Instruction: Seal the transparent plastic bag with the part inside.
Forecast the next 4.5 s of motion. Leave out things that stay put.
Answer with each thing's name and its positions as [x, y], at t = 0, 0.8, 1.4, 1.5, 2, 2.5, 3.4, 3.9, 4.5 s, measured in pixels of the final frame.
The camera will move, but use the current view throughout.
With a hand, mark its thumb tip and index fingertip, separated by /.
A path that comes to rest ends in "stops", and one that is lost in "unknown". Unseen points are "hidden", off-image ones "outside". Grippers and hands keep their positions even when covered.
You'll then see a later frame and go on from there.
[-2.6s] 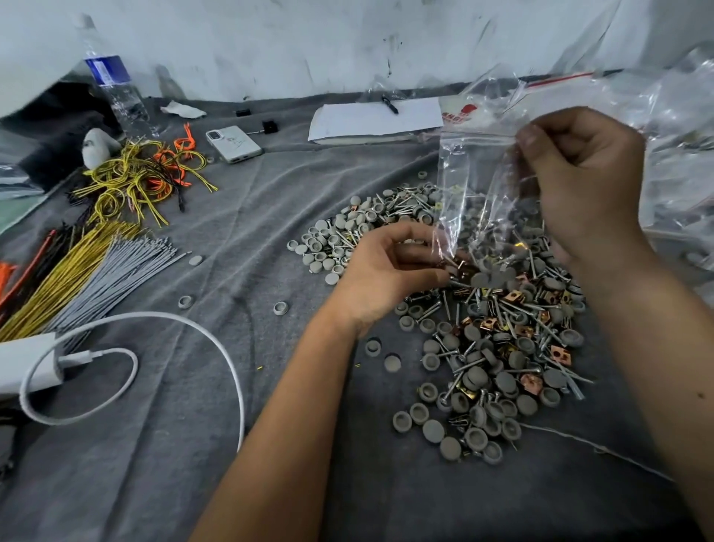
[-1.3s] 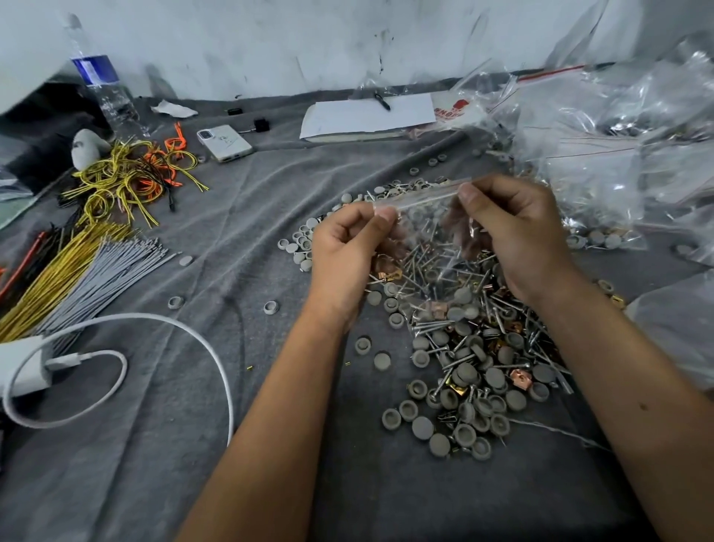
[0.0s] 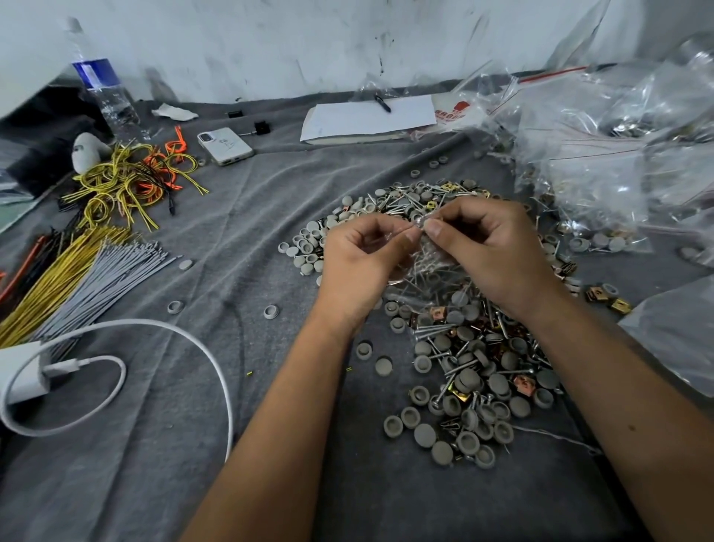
left hand: [417, 235]/[417, 234] [413, 237]/[416, 246] [412, 238]/[410, 244] [414, 237]/[413, 243] [408, 238]/[407, 242] [399, 234]/[400, 232] [412, 237]/[411, 238] [413, 240]/[412, 241] [407, 236]/[407, 236]
right hand: [428, 224]/[423, 227] [424, 229]/[423, 237] [433, 219]/[429, 224] [435, 217]/[432, 222] [443, 210]/[439, 214] [460, 199]/[456, 202] [432, 220]/[430, 221] [424, 228]/[422, 228] [440, 216]/[440, 214]

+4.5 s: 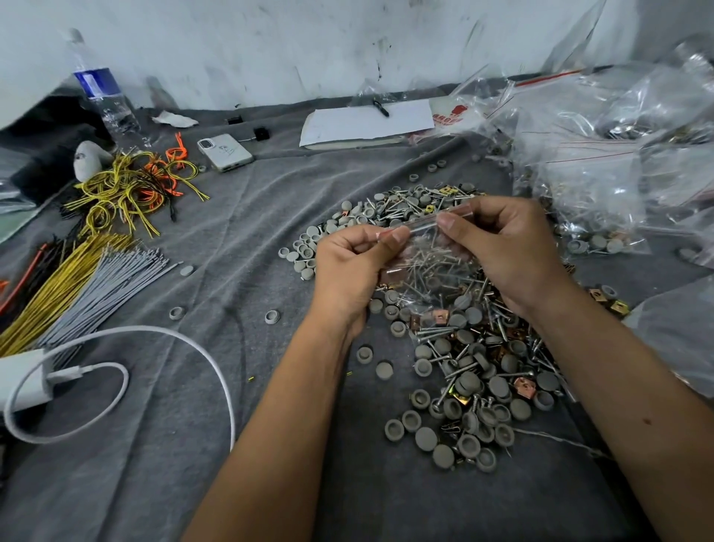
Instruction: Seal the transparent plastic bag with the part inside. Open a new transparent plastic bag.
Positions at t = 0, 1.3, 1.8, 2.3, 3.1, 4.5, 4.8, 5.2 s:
clear zip bag with hardware parts: [428, 263] [433, 231] [483, 176] [602, 205] stops
clear zip bag: hidden hidden hidden hidden [704, 294] [403, 239] [397, 246] [399, 243]
left hand: [406, 240]/[406, 240] [418, 255]/[426, 248] [471, 209]/[470, 208] [600, 234]/[603, 223] [694, 256]/[680, 259] [373, 220]/[358, 258] [362, 228]/[348, 258] [345, 225]/[346, 241]
right hand: [438, 220]/[438, 219] [476, 190]/[462, 198] [520, 187]/[515, 200] [622, 214]/[638, 206] [697, 213]/[701, 217] [436, 247]/[437, 216] [451, 246]/[447, 220] [450, 219]/[446, 223]

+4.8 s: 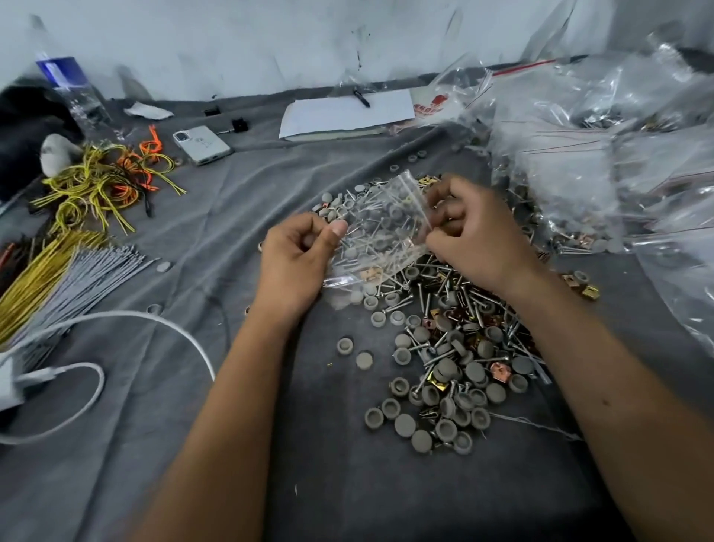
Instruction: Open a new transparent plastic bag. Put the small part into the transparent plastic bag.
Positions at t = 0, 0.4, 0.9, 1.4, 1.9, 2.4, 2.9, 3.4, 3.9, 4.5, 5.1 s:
clear zip bag: [376, 237] [377, 234] [382, 231] [378, 229] [379, 237] [360, 233] [369, 221] [240, 237] [313, 247] [338, 268] [349, 263]
left hand: [340, 219]/[328, 250] [323, 217]/[325, 233] [380, 212]/[369, 229] [383, 228]/[386, 239] [371, 233]/[376, 245] [411, 234]/[378, 244] [369, 246]/[359, 250] [296, 235]/[303, 236] [362, 260]/[352, 256] [359, 266]/[345, 252] [358, 252]/[350, 249]
right hand: [429, 236]/[424, 210] [427, 209]/[423, 213] [394, 225]/[406, 226] [391, 245]/[416, 251] [396, 228]/[426, 239] [408, 245]/[408, 232] [412, 228]/[424, 215] [368, 335]/[368, 311] [377, 245]/[375, 237] [365, 253]/[365, 253] [370, 282]/[370, 251]

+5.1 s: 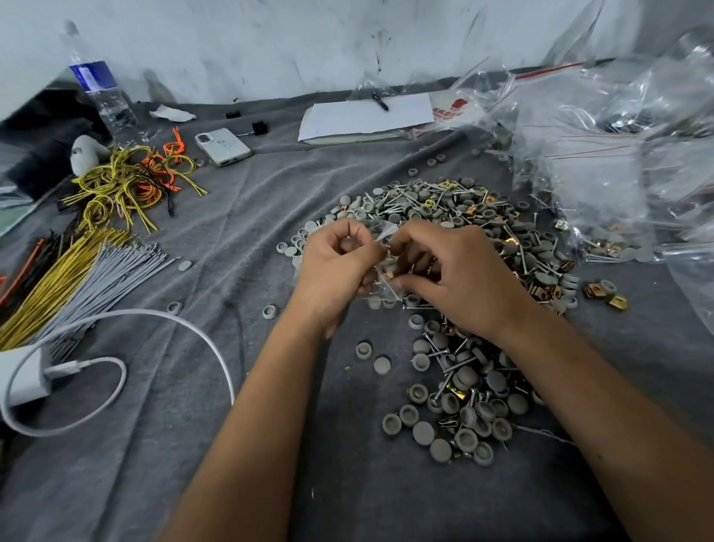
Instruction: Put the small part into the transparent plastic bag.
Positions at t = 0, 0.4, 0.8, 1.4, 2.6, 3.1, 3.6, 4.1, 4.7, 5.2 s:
clear zip bag: [368, 266] [360, 254] [364, 251] [363, 255] [370, 261] [366, 256] [365, 259] [363, 258] [362, 260] [361, 254]
left hand: [377, 255]/[370, 252] [386, 255]/[375, 276] [357, 242]/[345, 267] [356, 248]/[345, 266] [374, 246]/[370, 267] [367, 245]/[362, 263] [378, 244]/[370, 265] [374, 239]/[369, 263] [351, 241]/[338, 268] [348, 239]/[342, 258]
right hand: [389, 286]/[391, 255] [409, 267]/[398, 253] [417, 251]/[404, 246] [387, 298]/[396, 283] [404, 260]/[395, 242] [397, 312]/[415, 296] [402, 263]/[398, 244] [412, 262]/[392, 256] [402, 264]/[398, 245] [375, 317]/[376, 305]

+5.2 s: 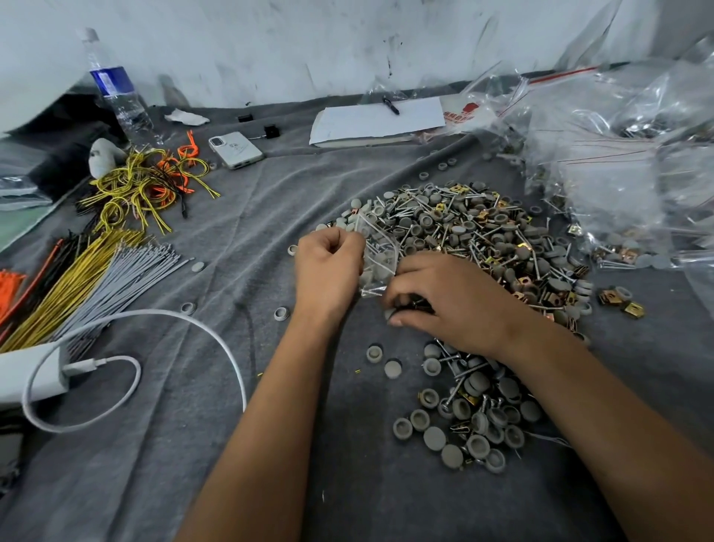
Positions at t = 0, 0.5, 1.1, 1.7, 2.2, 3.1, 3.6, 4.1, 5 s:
clear zip bag: [373, 257] [385, 262] [377, 269] [374, 261] [383, 266] [379, 261] [383, 262] [385, 265] [381, 259]
small gray plastic cap: [390, 314] [405, 259] hidden hidden hidden hidden hidden hidden hidden
left hand: [360, 242]/[354, 262] [389, 249]/[388, 271] [375, 237]/[375, 263] [364, 241]/[364, 260] [384, 250]/[379, 273] [375, 242]/[367, 266] [376, 246]/[368, 269] [390, 249]/[387, 272] [370, 241]/[371, 262]
right hand: [386, 321]/[387, 308] [411, 270]/[402, 254] [405, 274]/[384, 261] [396, 303]/[395, 290] [418, 247]/[421, 243] [424, 304]/[427, 294] [413, 289]/[419, 287] [421, 263]/[411, 249] [418, 310]/[422, 296]

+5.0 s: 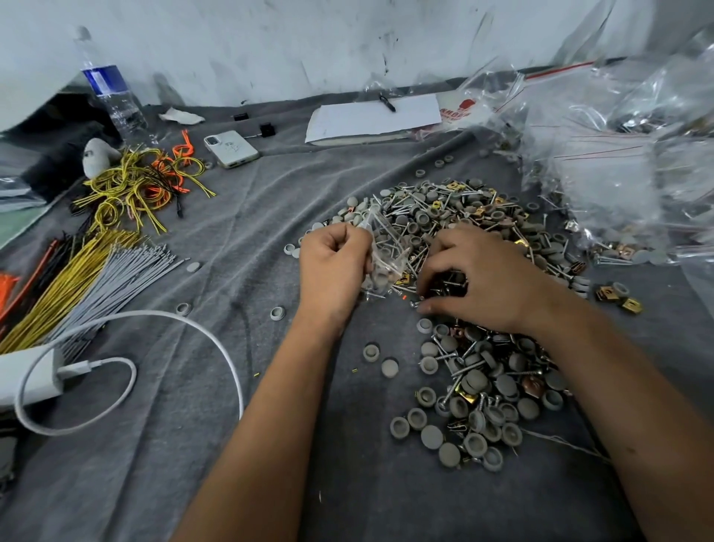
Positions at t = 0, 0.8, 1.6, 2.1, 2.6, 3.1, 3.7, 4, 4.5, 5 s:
clear zip bag: [377, 257] [391, 246] [346, 233] [367, 261] [375, 269] [380, 269] [376, 264] [375, 259] [379, 259] [385, 265]
left hand: [366, 239]/[367, 261] [367, 232]/[360, 260] [324, 214]/[321, 241] [365, 245]/[355, 268] [379, 256]/[375, 275] [389, 248]/[380, 278] [363, 234]/[366, 256] [362, 235]/[369, 255] [365, 238]/[372, 257] [390, 254]/[393, 275]
right hand: [414, 309]/[418, 294] [426, 238]/[430, 255] [430, 229]/[428, 247] [408, 306]/[417, 292] [408, 299]/[418, 287] [419, 243]/[417, 234] [408, 259]/[395, 249] [419, 264]/[423, 256] [412, 269]/[414, 265] [419, 259]/[414, 246]

